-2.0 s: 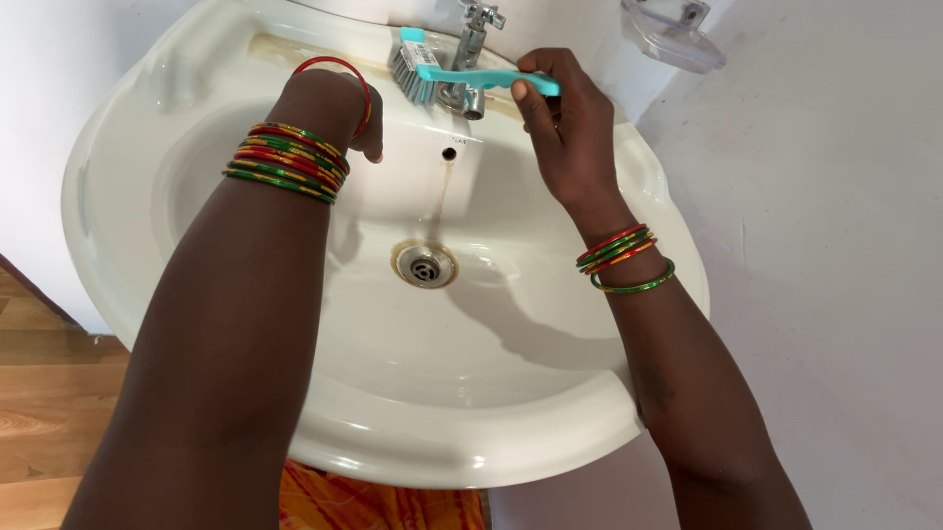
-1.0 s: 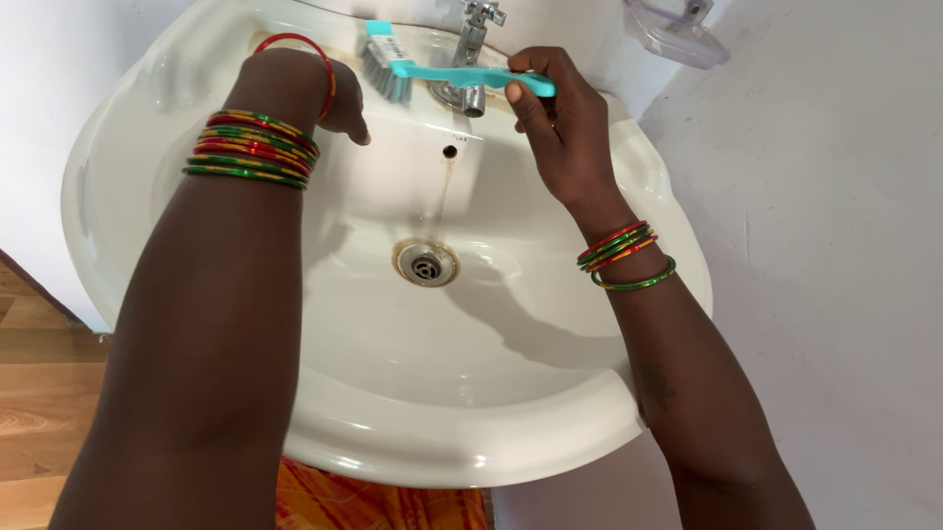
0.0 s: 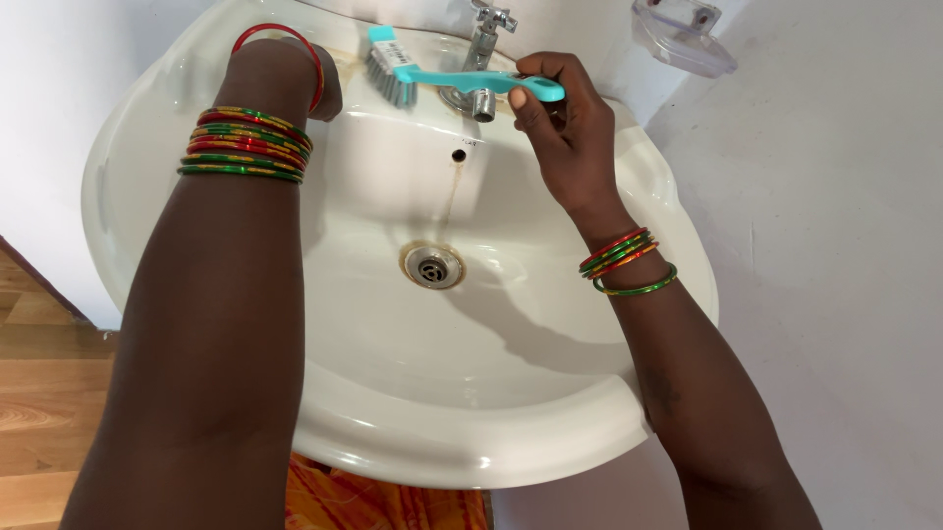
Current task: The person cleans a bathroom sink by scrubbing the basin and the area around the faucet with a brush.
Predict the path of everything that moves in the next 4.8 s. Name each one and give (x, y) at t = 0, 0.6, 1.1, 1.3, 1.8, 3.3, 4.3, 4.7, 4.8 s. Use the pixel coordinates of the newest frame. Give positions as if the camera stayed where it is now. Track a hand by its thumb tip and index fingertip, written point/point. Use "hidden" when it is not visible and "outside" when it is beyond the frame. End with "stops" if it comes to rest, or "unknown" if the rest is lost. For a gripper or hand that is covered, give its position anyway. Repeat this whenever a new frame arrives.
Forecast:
turquoise scrub brush: (457, 79) (480, 76) (471, 78) (457, 84) (477, 80) (458, 77) (480, 69) (470, 71) (463, 71)
left hand: (326, 115)/(306, 85) (344, 119)/(332, 87) (354, 126)/(349, 93) (357, 125)/(351, 87) (366, 137)/(349, 122) (368, 149)/(348, 133) stops
right hand: (513, 91)/(523, 74) (550, 71)/(562, 53) (550, 75)/(544, 51) (518, 91)/(516, 69) (529, 92)/(529, 70) (499, 119)/(498, 87) (521, 102)/(533, 67) (508, 105)/(530, 77) (502, 112)/(523, 88)

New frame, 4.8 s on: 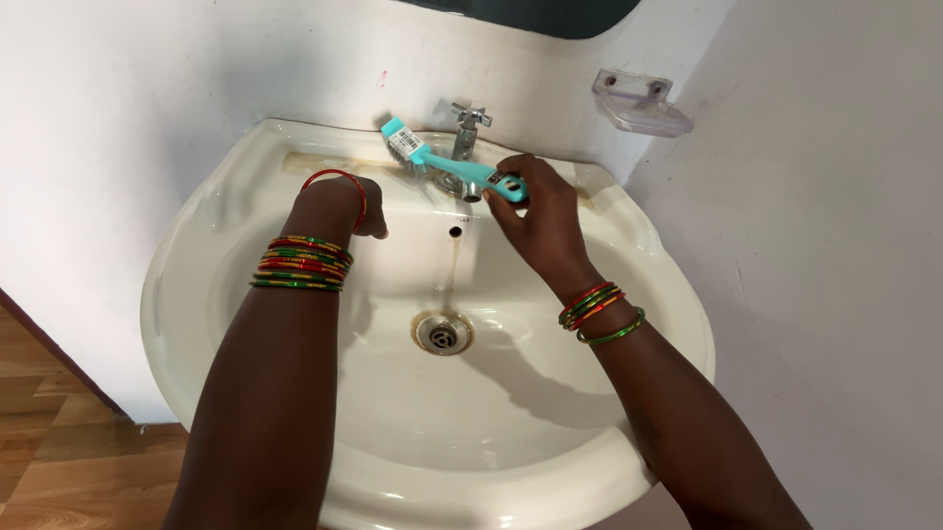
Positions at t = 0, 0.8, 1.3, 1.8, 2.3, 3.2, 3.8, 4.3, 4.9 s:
turquoise scrub brush: (449, 165) (449, 168) (442, 179) (429, 190) (441, 187) (443, 178) (444, 175) (438, 181) (428, 182)
right hand: (487, 194)/(502, 172) (479, 223)/(472, 188) (457, 244)/(449, 206) (438, 267)/(428, 236) (459, 266)/(432, 229) (455, 251)/(433, 206) (443, 246)/(432, 202) (441, 254)/(426, 210) (433, 255)/(419, 214)

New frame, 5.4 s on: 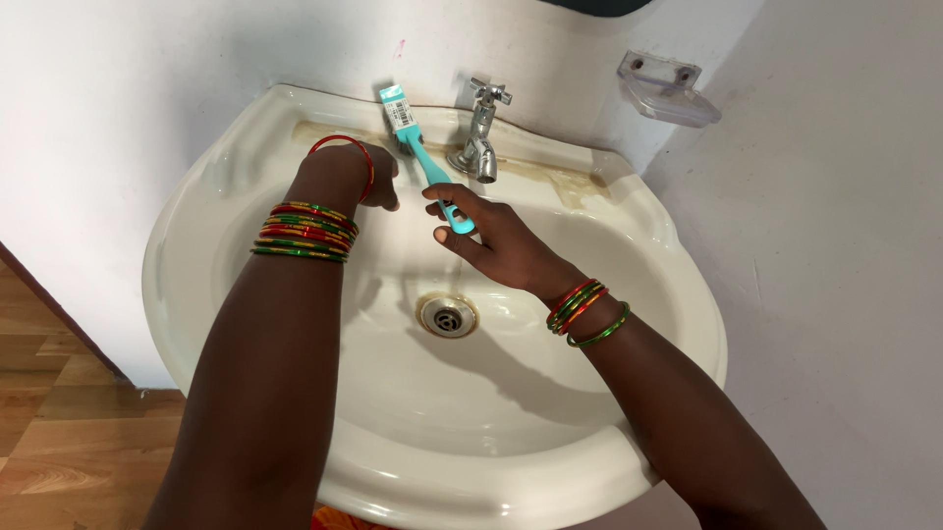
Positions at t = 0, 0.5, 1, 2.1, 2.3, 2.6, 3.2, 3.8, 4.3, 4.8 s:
turquoise scrub brush: (426, 160) (450, 156) (448, 158) (386, 140) (408, 148) (377, 138) (398, 139) (434, 148) (435, 139) (387, 130)
left hand: (392, 209)/(384, 181) (457, 201)/(472, 159) (456, 184)/(470, 163) (413, 165)/(404, 154) (430, 173)/(423, 157) (406, 169)/(396, 152) (427, 162)/(420, 146) (451, 163)/(454, 152) (444, 156)/(451, 142) (405, 144)/(411, 135)
right hand: (437, 234)/(428, 195) (474, 211)/(465, 182) (526, 187)/(533, 136) (490, 215)/(491, 155) (488, 224)/(485, 155) (490, 227)/(489, 158) (487, 230)/(486, 157) (505, 189)/(500, 156) (520, 172)/(520, 144) (499, 186)/(495, 151)

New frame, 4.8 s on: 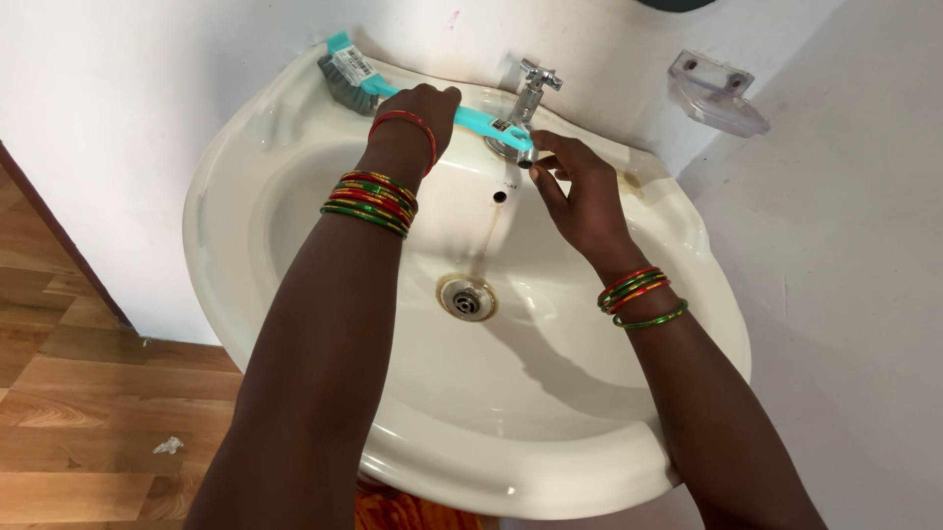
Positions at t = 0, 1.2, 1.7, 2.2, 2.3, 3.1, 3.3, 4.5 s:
turquoise scrub brush: (424, 103) (456, 116) (474, 120) (450, 116) (452, 119) (500, 119) (511, 120) (521, 129)
left hand: (437, 120)/(443, 112) (465, 128)/(471, 118) (491, 134)/(488, 122) (463, 132)/(461, 123) (465, 136)/(462, 127) (500, 136)/(506, 121) (515, 140)/(516, 123) (525, 154)/(524, 138)
right hand: (534, 172)/(535, 136) (558, 158)/(562, 131) (580, 149)/(588, 123) (540, 171)/(543, 141) (537, 172)/(538, 142) (564, 138)/(577, 120) (584, 130)/(593, 111) (572, 132)/(581, 117)

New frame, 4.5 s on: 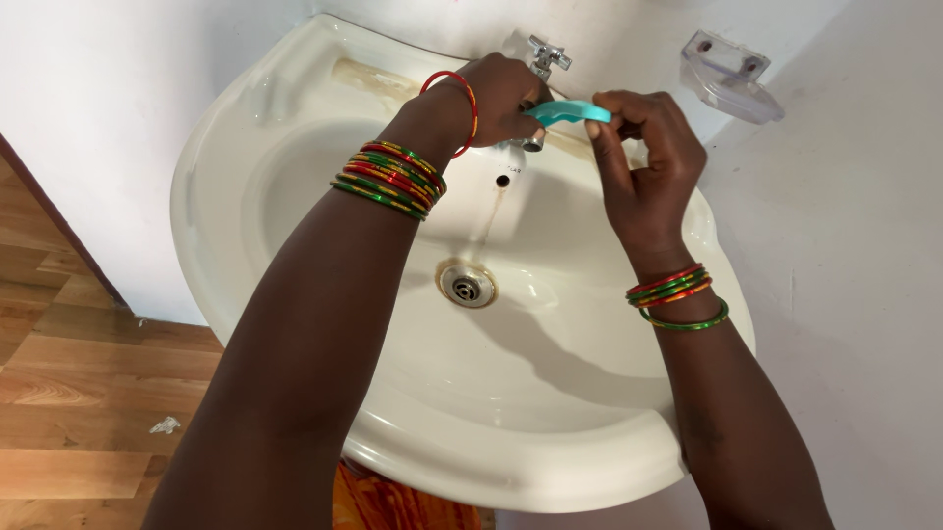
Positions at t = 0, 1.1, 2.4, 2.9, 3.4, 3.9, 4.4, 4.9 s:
turquoise scrub brush: (533, 112) (522, 111) (506, 111) (496, 107) (497, 107) (501, 100) (498, 85) (483, 82)
left hand: (535, 140)/(534, 122) (528, 136)/(518, 115) (509, 138)/(508, 110) (498, 131)/(500, 107) (498, 130)/(495, 104) (504, 125)/(491, 100) (506, 110)/(482, 91) (496, 106)/(476, 85)
right hand: (589, 117)/(600, 101) (585, 120)/(596, 110) (570, 135)/(579, 124) (552, 139)/(563, 128) (559, 131)/(565, 114) (575, 119)/(583, 85) (563, 130)/(588, 58) (537, 157)/(571, 57)

